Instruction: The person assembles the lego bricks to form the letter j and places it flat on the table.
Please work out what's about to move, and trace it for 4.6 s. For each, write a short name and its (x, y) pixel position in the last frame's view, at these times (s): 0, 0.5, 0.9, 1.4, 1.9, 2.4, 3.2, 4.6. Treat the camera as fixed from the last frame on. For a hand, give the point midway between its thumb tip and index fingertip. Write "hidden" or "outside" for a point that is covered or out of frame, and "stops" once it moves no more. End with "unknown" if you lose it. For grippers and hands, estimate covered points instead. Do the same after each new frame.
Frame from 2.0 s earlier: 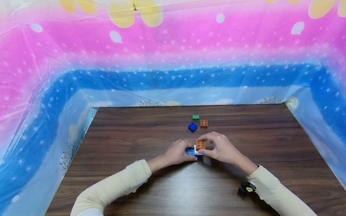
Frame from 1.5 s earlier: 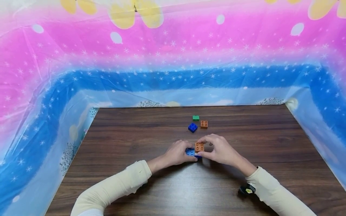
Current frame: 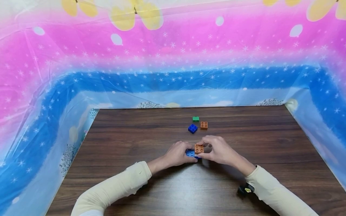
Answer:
right hand: (193, 149) (194, 150) (193, 149) (193, 147) (200, 143) (204, 136) (202, 125) (199, 123)

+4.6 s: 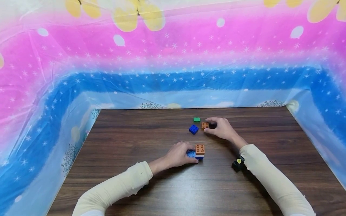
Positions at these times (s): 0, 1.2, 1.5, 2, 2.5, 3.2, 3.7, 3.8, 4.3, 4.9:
orange square brick: (205, 126) (206, 125) (207, 124) (207, 124) (206, 125) (203, 129) (203, 133) (203, 134) (202, 140) (201, 144)
right hand: (200, 124) (201, 124) (202, 123) (201, 124) (200, 125) (198, 128) (198, 133) (198, 133) (196, 139) (196, 144)

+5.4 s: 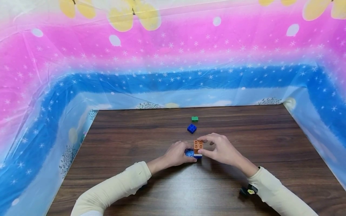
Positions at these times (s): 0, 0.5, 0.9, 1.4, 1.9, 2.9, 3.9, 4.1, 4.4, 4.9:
right hand: (193, 144) (194, 144) (194, 145) (194, 145) (194, 145) (194, 145) (201, 136) (201, 134) (199, 130) (196, 126)

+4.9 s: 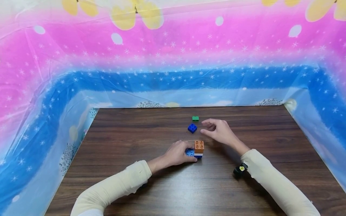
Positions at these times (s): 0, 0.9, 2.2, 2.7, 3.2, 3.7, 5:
dark blue square brick: (192, 128) (192, 128) (193, 127) (195, 126) (198, 126) (201, 125) (203, 131)
right hand: (197, 126) (190, 125) (188, 127) (191, 125) (194, 125) (197, 124) (198, 130)

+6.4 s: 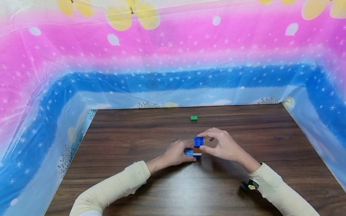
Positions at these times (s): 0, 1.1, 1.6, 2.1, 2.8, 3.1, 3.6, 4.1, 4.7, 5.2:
left hand: (192, 151) (192, 152) (192, 152) (192, 152) (192, 152) (192, 152) (192, 152) (192, 152) (191, 152) (184, 151)

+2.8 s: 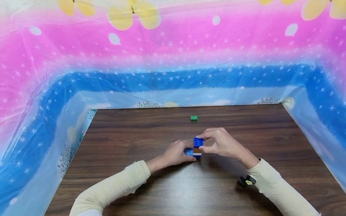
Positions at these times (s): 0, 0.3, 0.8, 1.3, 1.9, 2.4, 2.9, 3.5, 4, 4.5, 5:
orange square brick: (197, 152) (197, 152) (197, 152) (197, 152) (197, 152) (197, 152) (197, 152) (197, 147) (197, 140) (196, 136) (196, 134)
orange square brick: (197, 149) (197, 149) (197, 149) (197, 149) (197, 150) (197, 149) (197, 150) (197, 143) (197, 136) (196, 131) (196, 129)
dark blue square brick: (198, 143) (199, 143) (198, 143) (198, 142) (198, 143) (198, 143) (198, 142) (198, 136) (197, 128) (197, 125) (197, 124)
left hand: (192, 151) (192, 151) (192, 151) (192, 151) (191, 151) (184, 150) (181, 150) (181, 147) (181, 145) (180, 142) (180, 141)
right hand: (194, 141) (193, 142) (194, 142) (194, 142) (194, 144) (194, 144) (194, 144) (194, 137) (194, 130) stops

